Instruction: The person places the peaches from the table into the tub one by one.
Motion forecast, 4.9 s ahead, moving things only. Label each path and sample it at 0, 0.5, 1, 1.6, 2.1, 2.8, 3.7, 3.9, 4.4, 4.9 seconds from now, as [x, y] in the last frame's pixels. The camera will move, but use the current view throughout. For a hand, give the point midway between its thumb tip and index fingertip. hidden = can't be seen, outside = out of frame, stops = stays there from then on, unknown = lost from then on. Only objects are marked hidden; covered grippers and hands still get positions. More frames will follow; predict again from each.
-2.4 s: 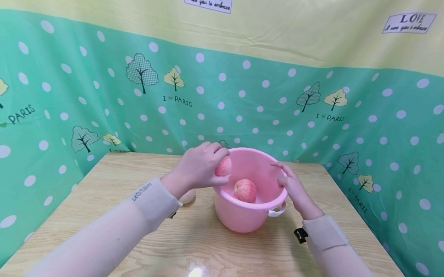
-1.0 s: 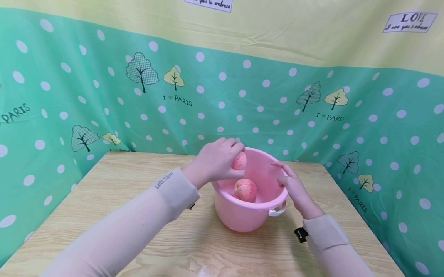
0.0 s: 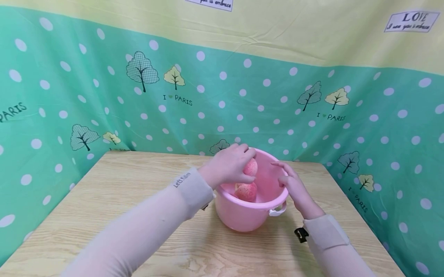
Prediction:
pink and cream peach: [248, 168] [251, 172] [252, 201] stops
left hand: [251, 169] [255, 174] [255, 176] [249, 171] [243, 166] [228, 160] [212, 157] [207, 158] [201, 161] [198, 165]

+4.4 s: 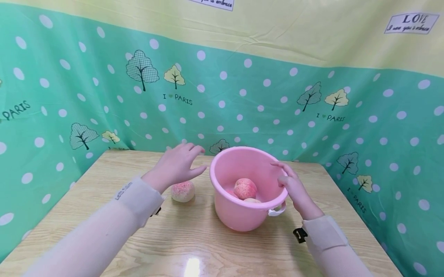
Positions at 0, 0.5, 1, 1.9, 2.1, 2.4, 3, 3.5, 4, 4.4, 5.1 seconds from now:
left hand: [201, 161] [198, 165] [194, 169] [192, 178] [192, 180] [191, 181] [190, 183] [192, 187] [190, 189] stops

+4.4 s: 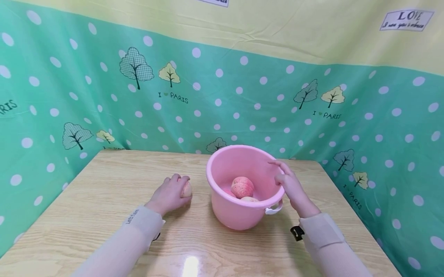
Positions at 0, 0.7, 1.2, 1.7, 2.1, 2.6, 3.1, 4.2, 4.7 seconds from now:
pale peach with pink blush: [183, 189] [182, 188] [182, 186] [183, 184] [182, 182] [182, 179] [182, 176] [184, 169] [184, 167]
left hand: [185, 189] [184, 190] [184, 186] [184, 185] [183, 183] [183, 180] [182, 176] [184, 168] [184, 167]

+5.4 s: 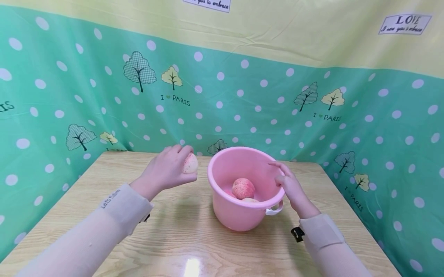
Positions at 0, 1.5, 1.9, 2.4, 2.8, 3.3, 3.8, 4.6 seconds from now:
pale peach with pink blush: [189, 164] [200, 159] [205, 157] [212, 157] [220, 158] [235, 161] [241, 164] [239, 189]
left hand: [189, 165] [203, 160] [208, 158] [214, 157] [221, 158] [237, 162] [244, 163] [247, 165]

